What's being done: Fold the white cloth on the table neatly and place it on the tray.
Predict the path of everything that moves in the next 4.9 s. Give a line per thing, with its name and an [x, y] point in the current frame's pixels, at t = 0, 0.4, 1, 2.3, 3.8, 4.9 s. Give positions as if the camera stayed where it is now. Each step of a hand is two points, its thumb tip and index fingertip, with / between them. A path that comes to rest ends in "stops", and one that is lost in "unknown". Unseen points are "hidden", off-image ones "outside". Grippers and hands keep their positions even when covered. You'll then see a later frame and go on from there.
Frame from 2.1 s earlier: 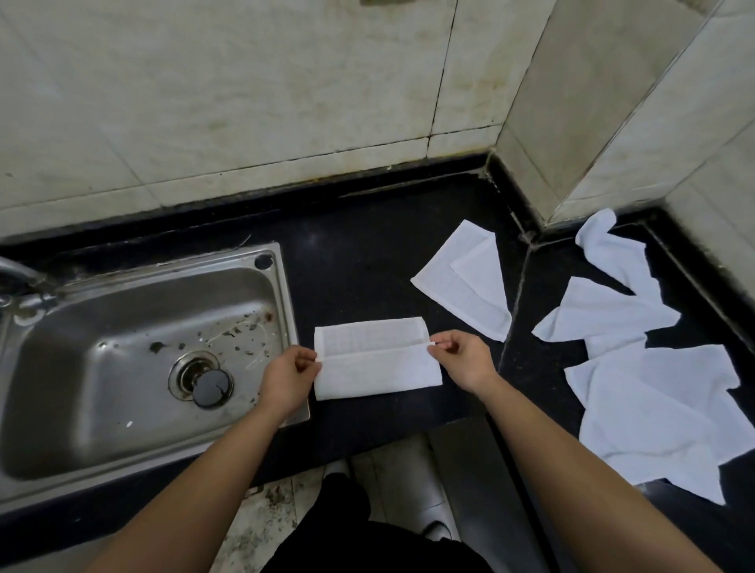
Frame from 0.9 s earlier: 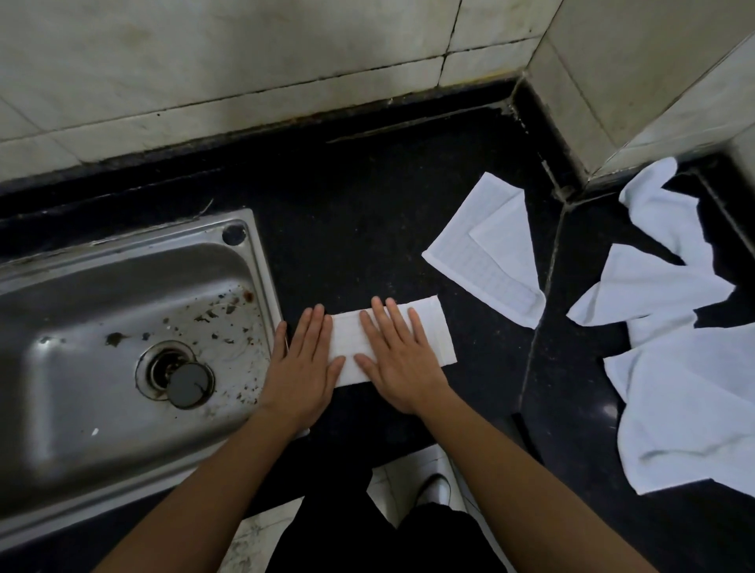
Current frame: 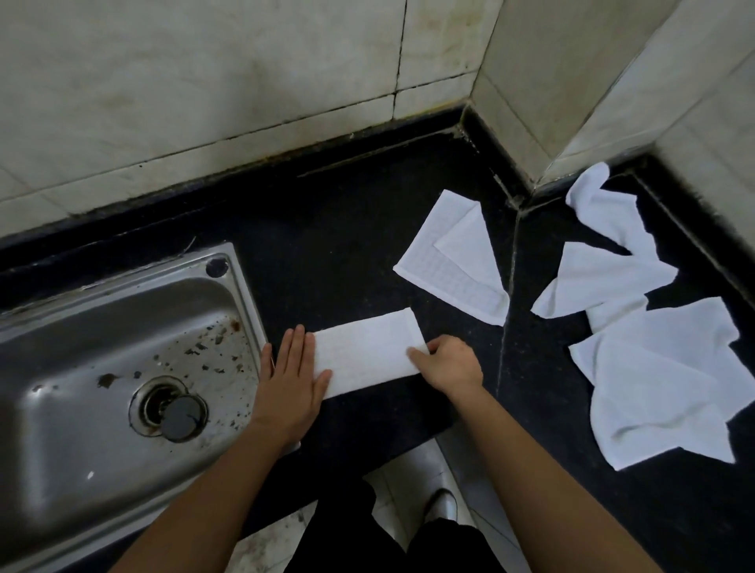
white cloth: [357, 353] [360, 364] [388, 280] [372, 378] [371, 360] [417, 374]
left hand: [325, 368]/[304, 336] [322, 375]/[304, 344] [368, 243]/[372, 234] [350, 394]/[340, 403] [353, 382]/[342, 339] [397, 363]/[406, 299]
right hand: [413, 347]/[426, 355] [411, 337]/[415, 329] [424, 261]/[414, 251] [403, 383]/[414, 386] [378, 377]/[391, 327] [435, 383]/[434, 374]

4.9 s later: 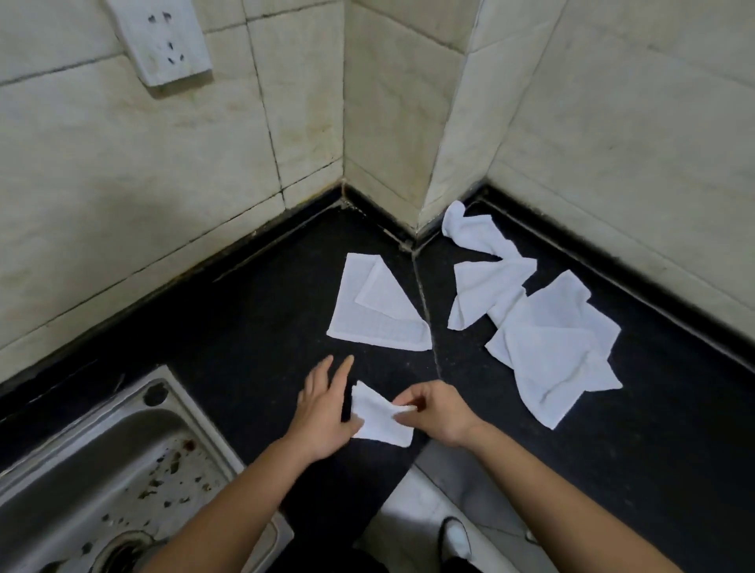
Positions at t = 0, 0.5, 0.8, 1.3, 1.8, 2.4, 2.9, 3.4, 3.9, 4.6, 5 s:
white cloth: [380, 417] [507, 455] outside outside hidden hidden hidden hidden hidden hidden hidden
left hand: [361, 414]/[350, 356] [491, 437]/[489, 432] [651, 530]/[642, 518] outside outside unknown
right hand: [397, 419]/[393, 412] [540, 464]/[541, 467] [723, 569]/[685, 559] outside unknown

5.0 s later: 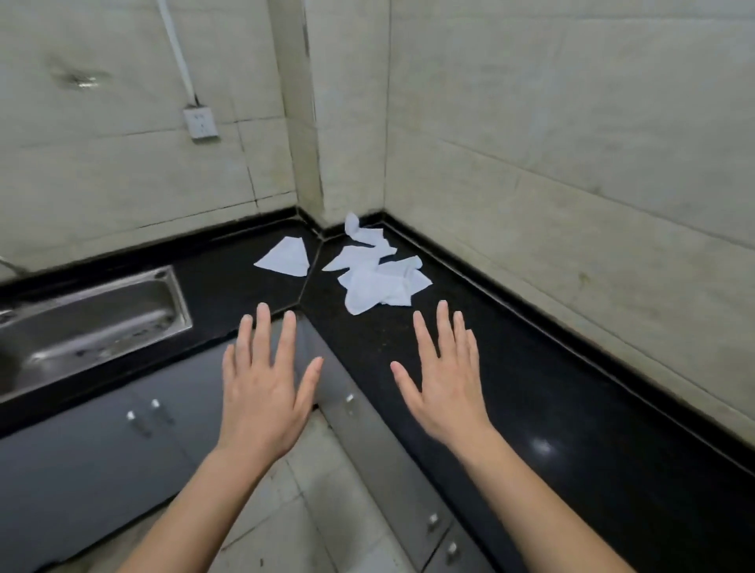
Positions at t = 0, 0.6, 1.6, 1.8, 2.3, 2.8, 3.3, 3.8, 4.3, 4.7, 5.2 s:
white cloth: [285, 258] [285, 258] [286, 258] [286, 261] [287, 243] [279, 218] [272, 289] [272, 281] [276, 286] [270, 278] [273, 286]
left hand: [313, 361]/[283, 319] [280, 277]/[262, 256] [255, 268]/[266, 256] [248, 277]/[257, 272] [264, 228]/[262, 230] [243, 209]/[245, 207] [230, 317]/[236, 311] [238, 277]/[240, 275] [241, 269]/[241, 271] [243, 265]/[240, 258] [252, 280]/[251, 272]
right hand: [399, 363]/[422, 316] [327, 267]/[339, 238] [299, 281]/[297, 272] [302, 284]/[297, 276] [305, 223]/[307, 225] [298, 205]/[299, 206] [299, 300]/[297, 301] [295, 266]/[297, 263] [298, 259]/[299, 262] [283, 261]/[288, 254] [282, 272]/[294, 264]

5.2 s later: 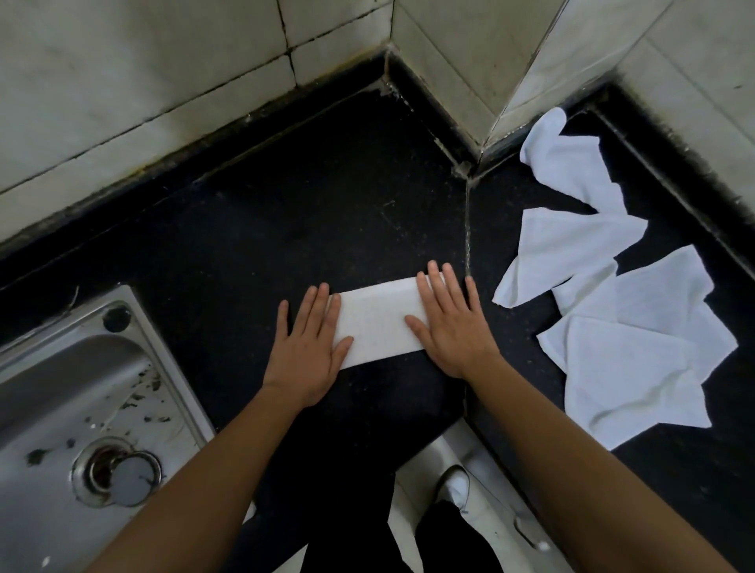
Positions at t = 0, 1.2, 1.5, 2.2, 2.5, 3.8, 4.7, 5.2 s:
white cloth: [380, 320] [394, 354] [441, 303] [413, 366] [415, 366] [406, 325] [408, 329] [407, 338]
left hand: [345, 336]/[330, 297] [397, 299]/[407, 224] [415, 243]/[422, 231] [393, 436]/[394, 424] [394, 430]/[394, 422] [372, 304]/[368, 306] [395, 343]/[386, 305] [393, 356]/[379, 305]
right hand: [412, 314]/[426, 275] [449, 319]/[450, 318] [491, 274]/[488, 248] [453, 432]/[445, 414] [453, 429]/[452, 419] [438, 319]/[450, 300] [416, 343]/[422, 295] [416, 359]/[436, 306]

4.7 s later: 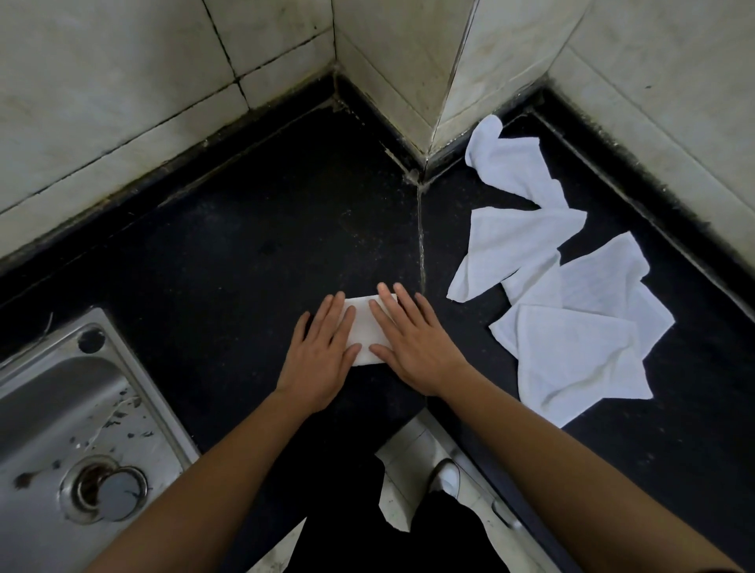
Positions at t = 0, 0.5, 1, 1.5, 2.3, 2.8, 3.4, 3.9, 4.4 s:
white cloth: [367, 330] [368, 338] [368, 365] [422, 375] outside outside hidden hidden hidden
left hand: [355, 344]/[346, 309] [354, 356]/[341, 310] [341, 357]/[321, 330] [412, 360]/[428, 339] outside outside unknown
right hand: [374, 343]/[378, 298] [376, 357]/[394, 306] [402, 355]/[407, 352] [454, 378]/[452, 373] outside outside unknown

